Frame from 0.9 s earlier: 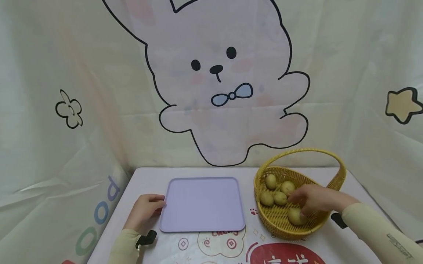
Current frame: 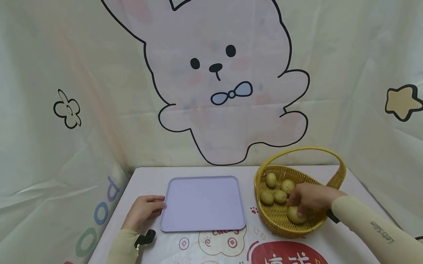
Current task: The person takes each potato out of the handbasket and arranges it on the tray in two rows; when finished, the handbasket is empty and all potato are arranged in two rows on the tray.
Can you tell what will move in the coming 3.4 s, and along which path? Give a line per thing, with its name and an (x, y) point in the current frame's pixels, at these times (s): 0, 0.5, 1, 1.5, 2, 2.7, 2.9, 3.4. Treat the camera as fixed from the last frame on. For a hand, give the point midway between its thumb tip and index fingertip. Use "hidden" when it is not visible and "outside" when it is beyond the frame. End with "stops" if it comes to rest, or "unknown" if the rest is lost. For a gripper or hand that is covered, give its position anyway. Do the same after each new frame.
yellow potato: (297, 214) (294, 209) (264, 207) (209, 201) (189, 194) (181, 190) stops
right hand: (297, 212) (295, 206) (266, 207) (212, 200) (192, 191) (183, 186) (183, 186) (193, 188)

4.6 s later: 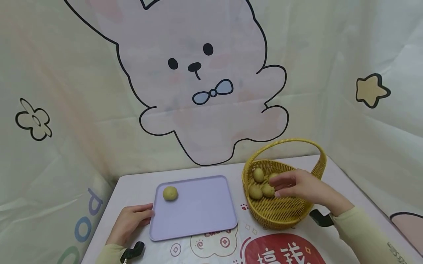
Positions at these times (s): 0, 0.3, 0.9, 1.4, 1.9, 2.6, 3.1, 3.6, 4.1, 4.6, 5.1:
yellow potato: (274, 180) (274, 180) (274, 180) (275, 181) (276, 179) (264, 193) (218, 205) (194, 192) (190, 191) stops
right hand: (275, 191) (279, 181) (279, 179) (278, 182) (278, 180) (265, 195) (220, 205) (196, 191) (191, 190) stops

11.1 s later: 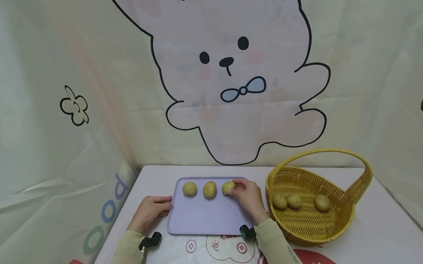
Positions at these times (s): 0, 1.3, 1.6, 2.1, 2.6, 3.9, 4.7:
yellow potato: (322, 202) (322, 202) (322, 202) (322, 202) hidden (321, 204) (314, 195)
right hand: (234, 188) (237, 189) (236, 189) (237, 194) (295, 210) (327, 205) (317, 200)

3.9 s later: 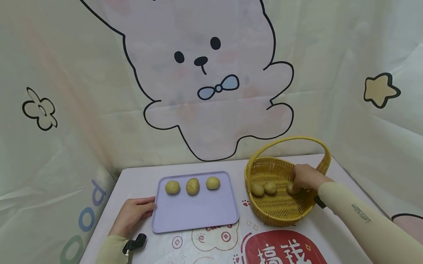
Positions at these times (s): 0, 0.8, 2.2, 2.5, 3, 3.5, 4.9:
yellow potato: (293, 188) (287, 180) (189, 208) (177, 212) (172, 211) (172, 213) (169, 213)
right hand: (298, 189) (289, 185) (190, 210) (177, 213) (172, 211) (172, 213) (173, 208)

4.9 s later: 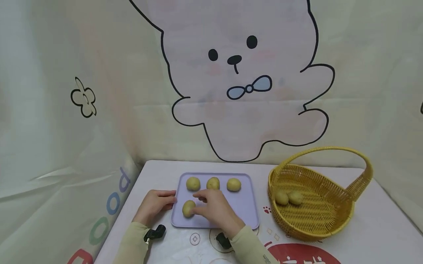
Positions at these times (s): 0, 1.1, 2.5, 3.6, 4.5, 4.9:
yellow potato: (296, 197) (296, 197) (305, 189) (237, 206) (214, 207) (214, 206)
right hand: (195, 206) (302, 193) (308, 191) (240, 207) (216, 208) (216, 208)

